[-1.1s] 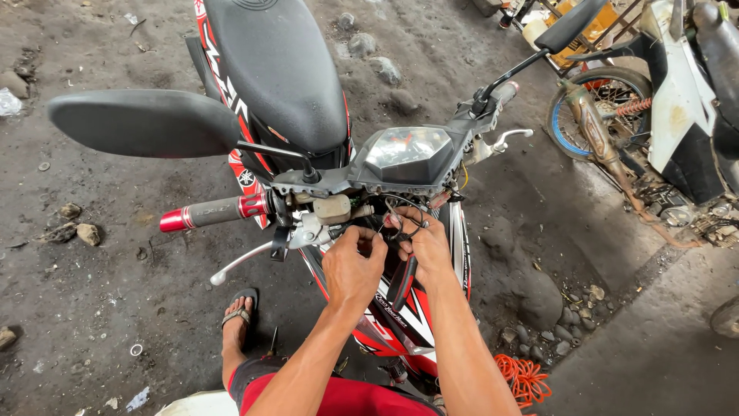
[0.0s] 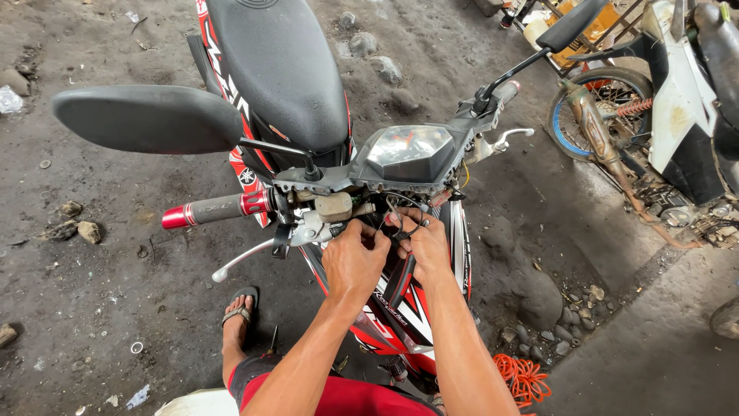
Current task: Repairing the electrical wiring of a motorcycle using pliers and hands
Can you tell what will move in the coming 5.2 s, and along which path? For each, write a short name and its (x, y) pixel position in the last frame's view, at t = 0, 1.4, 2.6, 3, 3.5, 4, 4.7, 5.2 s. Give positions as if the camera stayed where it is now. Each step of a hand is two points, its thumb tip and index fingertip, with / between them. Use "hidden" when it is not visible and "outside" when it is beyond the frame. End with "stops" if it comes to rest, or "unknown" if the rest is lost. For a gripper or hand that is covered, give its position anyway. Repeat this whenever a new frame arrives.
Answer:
left hand: (380, 235)/(374, 241) (380, 227)/(378, 227) (382, 227)/(378, 232) (381, 227)/(376, 234) (382, 228)/(377, 230) stops

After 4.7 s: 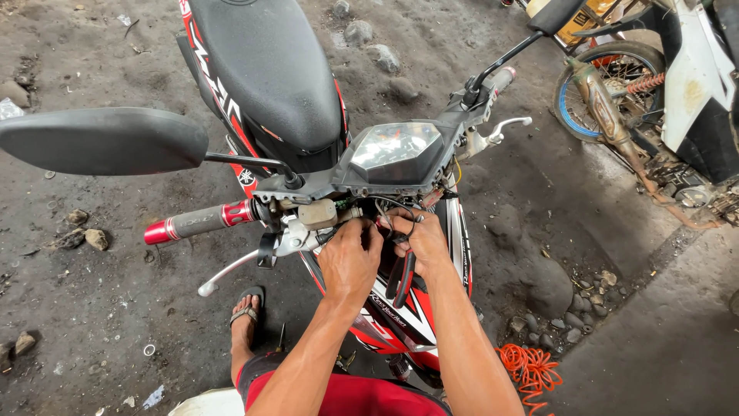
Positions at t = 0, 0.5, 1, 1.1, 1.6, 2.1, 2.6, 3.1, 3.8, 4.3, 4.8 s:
red and black handled pliers: (402, 275) (401, 276) (401, 277) (402, 277) (402, 277) (403, 283) (404, 289) (405, 295) hidden hidden hidden
left hand: (373, 229)/(366, 232) (374, 229)/(368, 231) (374, 231)/(371, 231) (375, 230)/(370, 230) (376, 230)/(378, 226) (377, 232)/(379, 226) (378, 228)/(381, 222) (383, 226)/(380, 223) (381, 227)/(381, 223) (383, 229)/(384, 228) (371, 234)/(376, 222)
right hand: (379, 219)/(383, 215) (382, 222)/(385, 217) (384, 221)/(386, 217) (382, 221)/(385, 217) (384, 221)/(386, 216) (406, 251)/(406, 235) (397, 240)/(396, 228) (397, 239)/(400, 235) (391, 244)/(396, 244) (394, 240)/(401, 249) (393, 239)/(394, 237)

